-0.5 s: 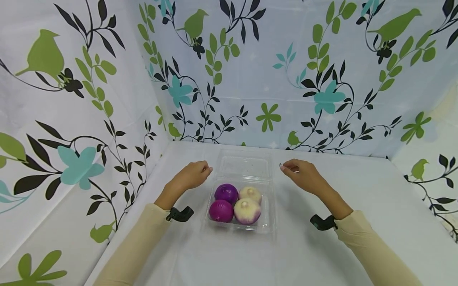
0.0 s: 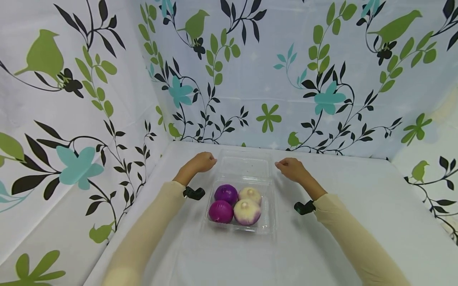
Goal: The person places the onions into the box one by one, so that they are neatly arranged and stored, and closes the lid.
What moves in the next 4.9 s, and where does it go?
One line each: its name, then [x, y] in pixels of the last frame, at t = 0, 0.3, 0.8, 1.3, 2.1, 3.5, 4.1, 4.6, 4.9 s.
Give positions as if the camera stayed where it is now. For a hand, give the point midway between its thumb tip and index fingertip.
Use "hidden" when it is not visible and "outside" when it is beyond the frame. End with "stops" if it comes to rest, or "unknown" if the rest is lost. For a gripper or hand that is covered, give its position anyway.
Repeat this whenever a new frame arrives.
left hand: [211, 160] [212, 158] [214, 157] [213, 146] [205, 154] [200, 200] [201, 206] stops
right hand: [274, 165] [271, 165] [270, 163] [274, 152] [280, 155] [272, 204] [269, 211] stops

